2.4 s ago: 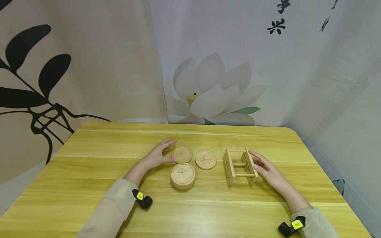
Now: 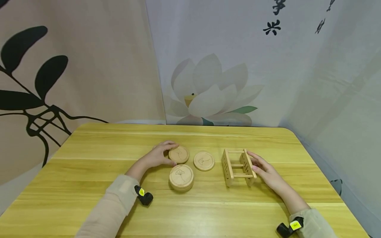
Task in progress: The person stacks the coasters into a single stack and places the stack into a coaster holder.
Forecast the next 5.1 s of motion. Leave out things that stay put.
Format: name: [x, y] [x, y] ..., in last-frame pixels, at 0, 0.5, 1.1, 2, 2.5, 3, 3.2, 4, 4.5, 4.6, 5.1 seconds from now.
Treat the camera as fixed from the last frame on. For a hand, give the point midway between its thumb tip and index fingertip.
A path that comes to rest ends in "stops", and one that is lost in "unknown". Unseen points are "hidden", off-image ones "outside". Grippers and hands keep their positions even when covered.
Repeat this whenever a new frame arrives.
round wooden coaster: [179, 155] [177, 151] [175, 150] [177, 155] [178, 161] [179, 166] [179, 167] [180, 171] stops
left hand: [175, 154] [173, 150] [171, 149] [173, 155] [173, 160] [174, 165] [174, 166] [176, 171] stops

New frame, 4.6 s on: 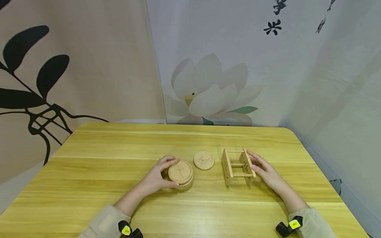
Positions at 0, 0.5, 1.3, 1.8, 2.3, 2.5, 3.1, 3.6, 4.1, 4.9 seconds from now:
left hand: [176, 171] [176, 172] [177, 171] [181, 164] [191, 161] [192, 161] [198, 155] [203, 155] [204, 156] [204, 159]

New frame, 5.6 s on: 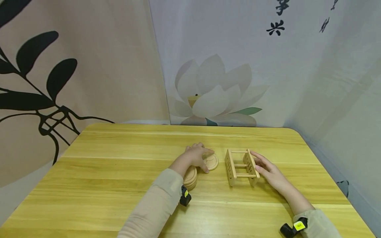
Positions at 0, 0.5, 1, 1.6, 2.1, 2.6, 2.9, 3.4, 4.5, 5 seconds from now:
round wooden coaster: [210, 161] [211, 161] [210, 158] [208, 154] [206, 155] [203, 156] [201, 158] [195, 161] [186, 168] [183, 170]
left hand: [208, 161] [209, 161] [209, 157] [206, 153] [205, 155] [203, 156] [200, 158] [195, 162] [185, 169] [183, 171]

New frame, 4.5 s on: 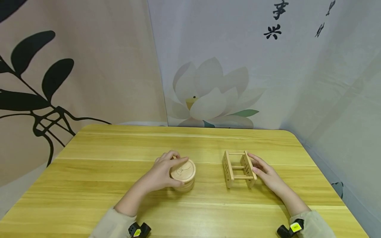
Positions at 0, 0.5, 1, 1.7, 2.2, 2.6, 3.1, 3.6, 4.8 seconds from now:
left hand: [183, 171] [180, 173] [182, 175] [181, 175] [180, 173] [178, 168] [175, 166] [173, 168] [175, 170]
right hand: [247, 160] [247, 160] [247, 160] [247, 160] [249, 159] [251, 157] [250, 157] [234, 167] [193, 181]

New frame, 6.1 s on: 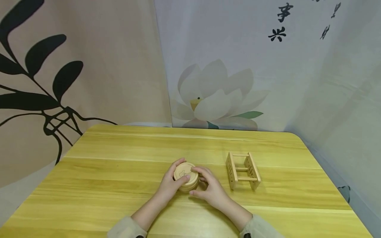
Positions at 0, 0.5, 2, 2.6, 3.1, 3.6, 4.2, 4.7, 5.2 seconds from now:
stack of round wooden coasters: [186, 177] [186, 177] [187, 177] [188, 177] [189, 176] [192, 177] [196, 175] [201, 170] [204, 166]
left hand: [184, 167] [184, 167] [184, 168] [185, 168] [186, 168] [190, 168] [194, 167] [198, 161] [201, 159]
right hand: [187, 180] [186, 180] [185, 180] [186, 180] [186, 181] [189, 181] [193, 180] [198, 175] [202, 171]

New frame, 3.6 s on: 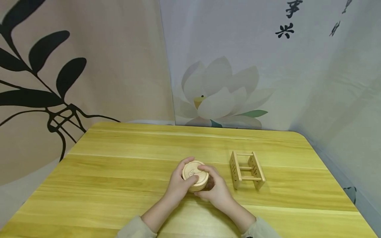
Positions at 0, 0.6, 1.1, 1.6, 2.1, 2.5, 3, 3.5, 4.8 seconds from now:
stack of round wooden coasters: [195, 176] [200, 175] [204, 170] [208, 166] [210, 163] [213, 164] [215, 166] [220, 167] [231, 166]
left hand: [193, 167] [198, 166] [202, 160] [205, 159] [208, 156] [213, 157] [215, 158] [222, 159] [231, 160]
right hand: [192, 180] [196, 180] [201, 174] [205, 170] [208, 168] [211, 169] [213, 173] [217, 175] [229, 173]

